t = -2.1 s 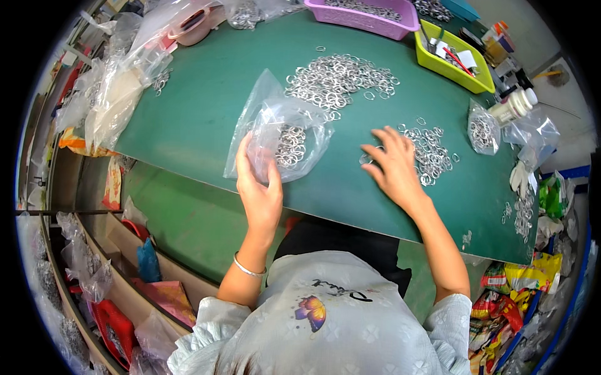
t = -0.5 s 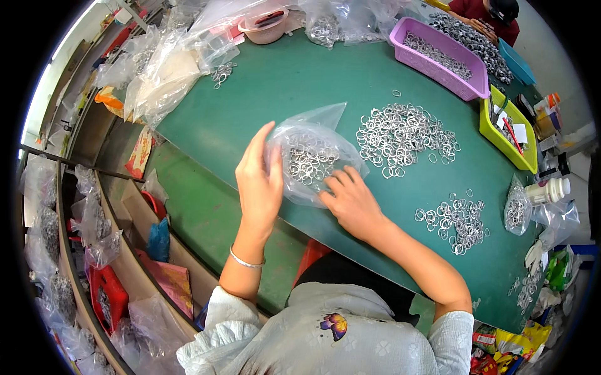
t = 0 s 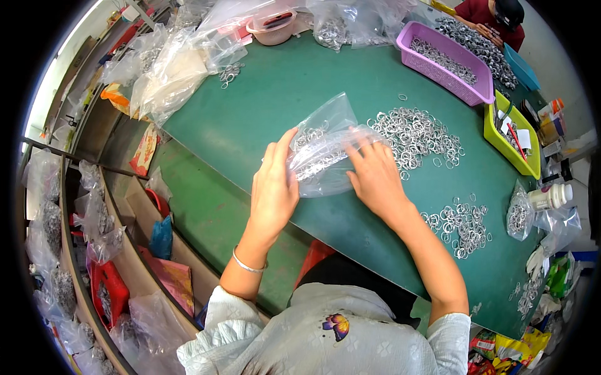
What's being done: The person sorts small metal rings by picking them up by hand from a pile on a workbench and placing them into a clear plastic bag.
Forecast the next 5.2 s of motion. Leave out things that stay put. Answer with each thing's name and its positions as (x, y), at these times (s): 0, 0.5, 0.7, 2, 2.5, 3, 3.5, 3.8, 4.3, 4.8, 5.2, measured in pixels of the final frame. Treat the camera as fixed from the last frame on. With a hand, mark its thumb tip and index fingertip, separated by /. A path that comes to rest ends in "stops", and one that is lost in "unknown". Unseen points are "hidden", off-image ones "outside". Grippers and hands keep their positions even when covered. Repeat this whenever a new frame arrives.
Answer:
clear plastic bag of metal rings: (325, 150) (323, 151) (323, 154) (323, 154) (323, 154) (323, 154) (329, 166) (332, 181) (336, 178) stops
small bunch of metal rings: hidden hidden hidden (425, 218) (435, 235) hidden hidden hidden hidden hidden hidden
left hand: (295, 174)/(296, 131) (306, 176)/(303, 147) (319, 195)/(307, 160) (398, 248)/(410, 234) (369, 225)/(379, 206) (337, 239)/(343, 227) (307, 205)/(305, 178) (317, 221)/(314, 193) (339, 206)/(345, 180) (328, 191)/(331, 177) (330, 194)/(334, 180)
right hand: (353, 169)/(347, 141) (336, 168)/(322, 153) (393, 161)/(384, 148) (418, 235)/(427, 217) (439, 237)/(436, 236) (377, 197)/(371, 185) (406, 246)/(413, 240) (405, 230)/(414, 218) (389, 230)/(395, 225) (401, 225)/(403, 220) (393, 220)/(396, 209)

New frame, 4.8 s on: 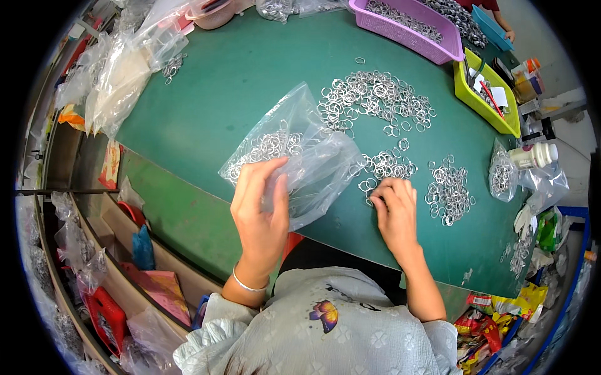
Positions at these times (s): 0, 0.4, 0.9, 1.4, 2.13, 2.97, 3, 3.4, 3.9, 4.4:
left hand: (282, 178)/(283, 162) (286, 180)/(286, 165) (286, 181)/(287, 164) (286, 177)/(287, 160) (256, 172)/(258, 155) (266, 174)/(268, 155) (264, 175)/(266, 156) (268, 175)/(270, 156) (276, 170)/(273, 150) (270, 175)/(270, 157)
right hand: (374, 199)/(375, 193) (364, 195)/(366, 183) (383, 187)/(383, 180) (382, 196)/(378, 186) (360, 175)/(361, 166) (331, 197)/(330, 184) (338, 196)/(336, 182) (373, 172)/(377, 158) (313, 190)/(305, 174) (405, 190)/(409, 177)

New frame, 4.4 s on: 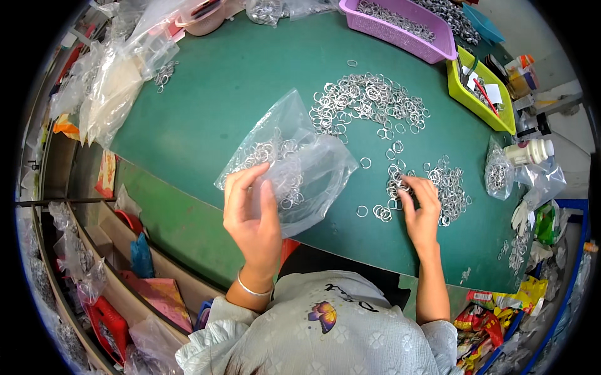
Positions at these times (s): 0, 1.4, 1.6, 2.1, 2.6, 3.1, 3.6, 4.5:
small metal ring: hidden (417, 182) (380, 194) hidden hidden hidden hidden hidden
left hand: (264, 184)/(263, 165) (272, 185)/(272, 166) (272, 185)/(272, 167) (274, 186)/(274, 168) (273, 185)/(273, 167) (275, 184)/(276, 167) (274, 187)/(274, 170) (271, 191)/(269, 173)
right hand: (401, 192)/(404, 179) (415, 184)/(416, 183) (386, 198)/(388, 195) (408, 188)/(415, 180) (414, 182)/(417, 179) (324, 215)/(319, 203) (422, 189)/(425, 186) (386, 196)/(388, 187)

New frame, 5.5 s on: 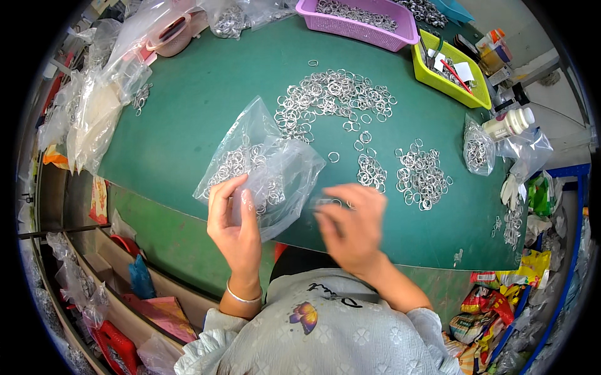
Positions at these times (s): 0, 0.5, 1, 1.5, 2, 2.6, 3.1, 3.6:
right hand: (322, 216)/(324, 208) (390, 198)/(391, 194) (375, 205)/(380, 201) (349, 209)/(347, 201) (386, 202)/(390, 199) (380, 211)/(384, 206) (359, 203)/(363, 187) (387, 202)/(387, 203)

